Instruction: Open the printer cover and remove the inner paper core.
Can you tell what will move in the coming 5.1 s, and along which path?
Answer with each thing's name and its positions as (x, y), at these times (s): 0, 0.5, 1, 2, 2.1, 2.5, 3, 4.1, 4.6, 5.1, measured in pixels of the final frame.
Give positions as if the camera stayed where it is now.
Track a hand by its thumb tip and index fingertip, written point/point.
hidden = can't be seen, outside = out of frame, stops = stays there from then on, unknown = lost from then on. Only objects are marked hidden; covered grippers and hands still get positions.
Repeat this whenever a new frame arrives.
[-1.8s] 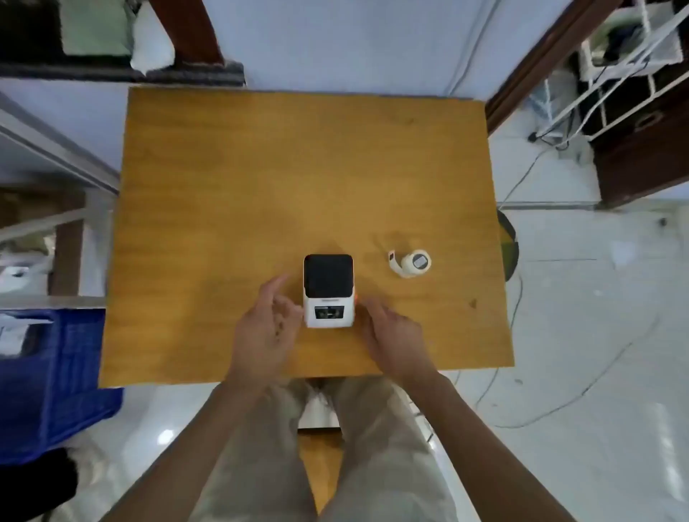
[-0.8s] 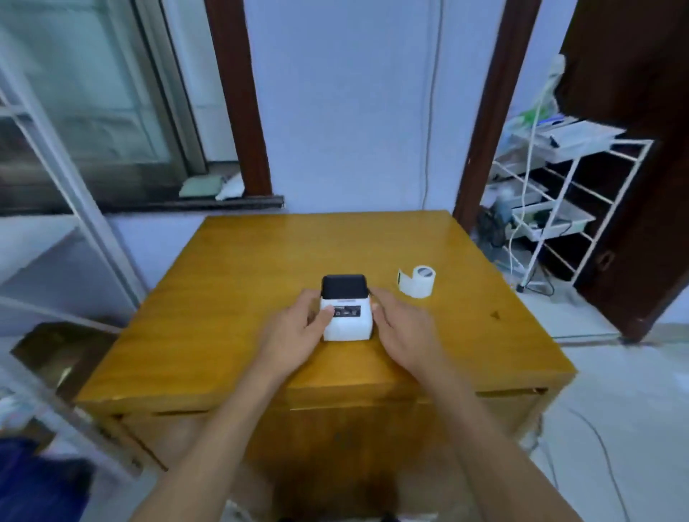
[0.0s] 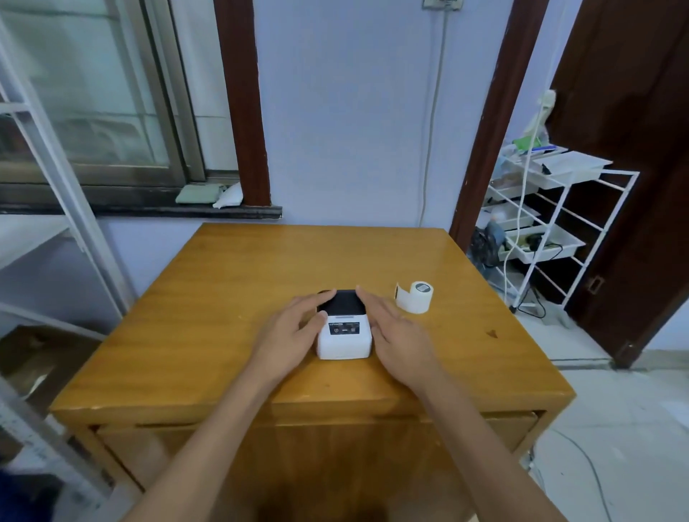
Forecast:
left hand: (322, 310)/(335, 289) (322, 310)/(333, 289) (317, 307)/(329, 287) (320, 308)/(328, 289) (321, 309)/(328, 289) (320, 309)/(326, 289) (319, 308)/(326, 285) (322, 310)/(312, 281) (319, 311)/(329, 310) (321, 311)/(329, 315)
right hand: (371, 319)/(356, 284) (375, 318)/(351, 293) (374, 322)/(356, 286) (372, 324)/(347, 295) (373, 324)/(348, 295) (367, 327)/(348, 295) (369, 322)/(348, 291) (353, 272)/(350, 287) (352, 251)/(341, 273) (350, 276)/(358, 286)

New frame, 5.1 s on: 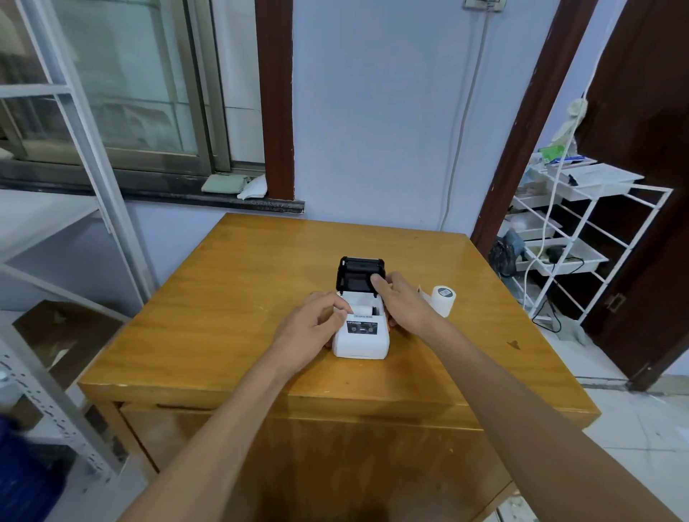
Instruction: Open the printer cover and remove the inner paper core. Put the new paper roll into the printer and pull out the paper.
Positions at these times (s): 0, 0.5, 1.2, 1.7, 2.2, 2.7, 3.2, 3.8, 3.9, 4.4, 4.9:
white label paper roll: (441, 300) (441, 300) (441, 300) (441, 300) (441, 300) (441, 300) (441, 300) (441, 300) (445, 298) (439, 281) (383, 311)
small white paper core: (363, 310) (358, 307) (360, 308) (363, 308) (367, 302) (402, 305) (418, 315) (416, 316) (416, 316) (416, 316) hidden
left hand: (343, 308)/(351, 313) (344, 308)/(354, 309) (346, 311)/(350, 302) (346, 312)/(350, 306) (350, 312)/(352, 307) (349, 312)/(356, 306) (349, 312)/(356, 307) (348, 313)/(356, 309) (348, 313)/(357, 308) (347, 307)/(338, 282) (384, 313)/(376, 309)
right hand: (374, 276)/(379, 287) (356, 307)/(357, 305) (361, 309)/(361, 307) (362, 312)/(366, 308) (368, 307)/(371, 301) (404, 309)/(409, 300) (417, 322)/(424, 319) (438, 314)/(445, 280) (431, 311)/(436, 286) (416, 284)/(432, 279) (357, 326)/(374, 303)

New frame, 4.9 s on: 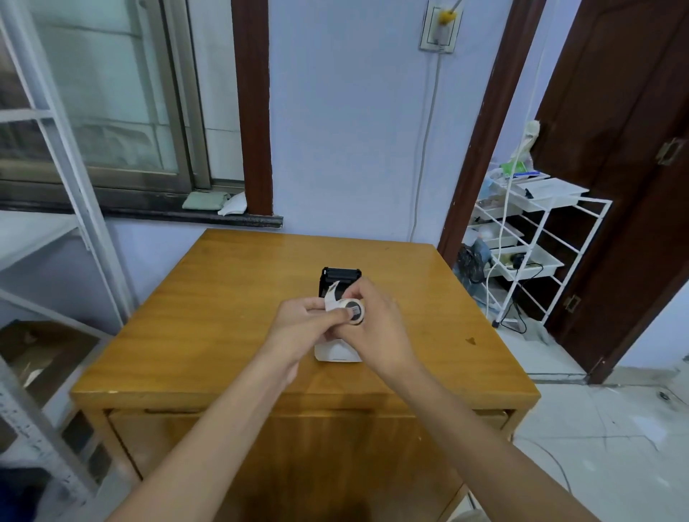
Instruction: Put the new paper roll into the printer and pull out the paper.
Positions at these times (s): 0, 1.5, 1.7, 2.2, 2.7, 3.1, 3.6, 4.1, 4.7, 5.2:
white label paper roll: (347, 310) (335, 302) (332, 300) (350, 294) (342, 305) (342, 310) (339, 313) stops
left hand: (353, 314)/(346, 312) (329, 297)/(336, 298) (323, 293)/(333, 296) (330, 331)/(328, 315) (332, 339)/(333, 315) (334, 341)/(325, 316) (334, 342)/(317, 300) (333, 341)/(316, 295) (333, 340)/(317, 297) (332, 339)/(321, 304)
right hand: (330, 327)/(344, 306) (341, 315)/(342, 291) (336, 311)/(339, 289) (354, 303)/(356, 288) (347, 311)/(348, 299) (349, 315)/(344, 303) (340, 314)/(335, 303) (338, 313)/(333, 302) (333, 310)/(331, 296) (346, 304)/(341, 312)

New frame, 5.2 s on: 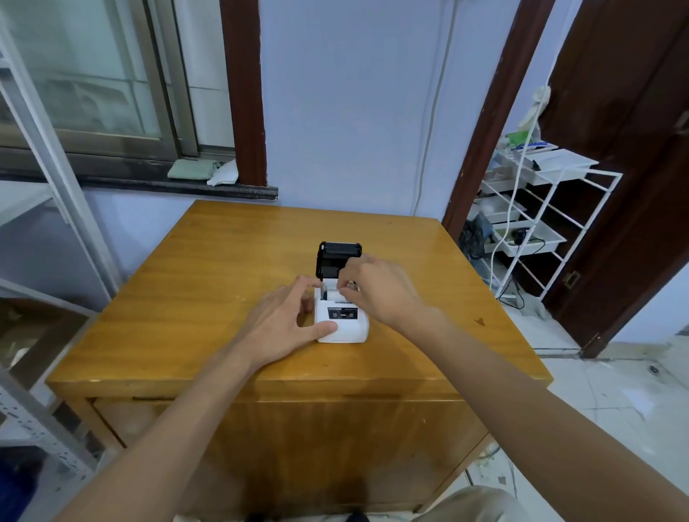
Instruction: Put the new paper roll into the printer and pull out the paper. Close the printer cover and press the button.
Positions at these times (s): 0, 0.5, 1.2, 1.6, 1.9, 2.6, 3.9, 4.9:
white label printer with black cover: (340, 295) (340, 294) (338, 295) (340, 294) (340, 294) (341, 306) (340, 307) (343, 311)
left hand: (334, 321)/(321, 284) (333, 321)/(331, 285) (334, 322)/(329, 281) (330, 313)/(320, 270) (331, 315)/(299, 256) (332, 316)/(308, 260) (330, 315)/(313, 267) (333, 307)/(331, 305)
right hand: (350, 283)/(344, 292) (349, 293)/(348, 302) (345, 322)/(347, 324) (363, 273)/(355, 270) (359, 225)/(352, 220) (354, 270)/(344, 274) (323, 257)/(332, 270) (328, 259)/(338, 278)

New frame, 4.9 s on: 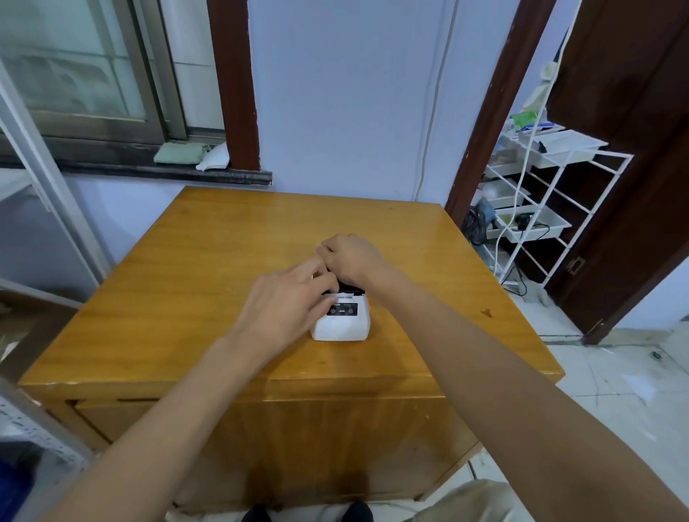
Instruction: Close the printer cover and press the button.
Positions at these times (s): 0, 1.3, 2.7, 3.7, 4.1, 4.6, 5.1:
left hand: (331, 300)/(328, 297) (333, 317)/(337, 307) (336, 319)/(333, 307) (339, 322)/(328, 288) (334, 309)/(325, 285) (333, 304)/(322, 260) (330, 305)/(325, 258)
right hand: (325, 248)/(335, 268) (325, 248)/(335, 271) (304, 243)/(333, 273) (333, 256)/(334, 274) (344, 302)/(340, 268) stops

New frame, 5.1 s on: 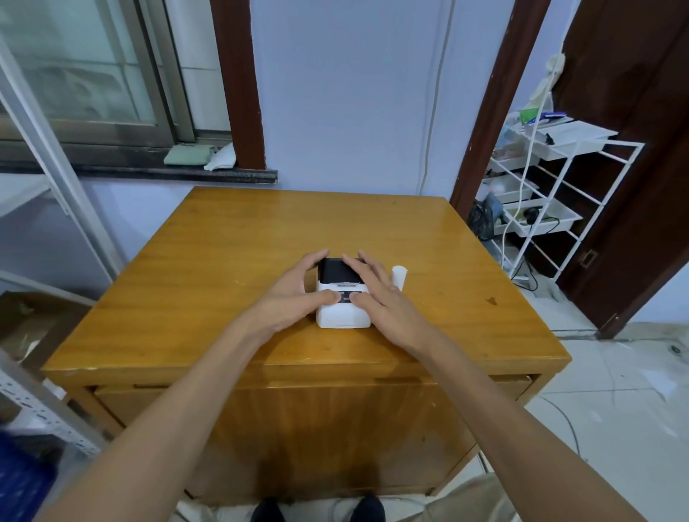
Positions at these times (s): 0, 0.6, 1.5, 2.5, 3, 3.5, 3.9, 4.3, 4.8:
right hand: (353, 293)/(342, 256) (360, 293)/(343, 256) (359, 294)/(343, 255) (360, 293)/(343, 257) (357, 292)/(343, 255) (352, 288)/(357, 246) (355, 292)/(361, 247) (357, 295)/(361, 247) (354, 293)/(367, 249)

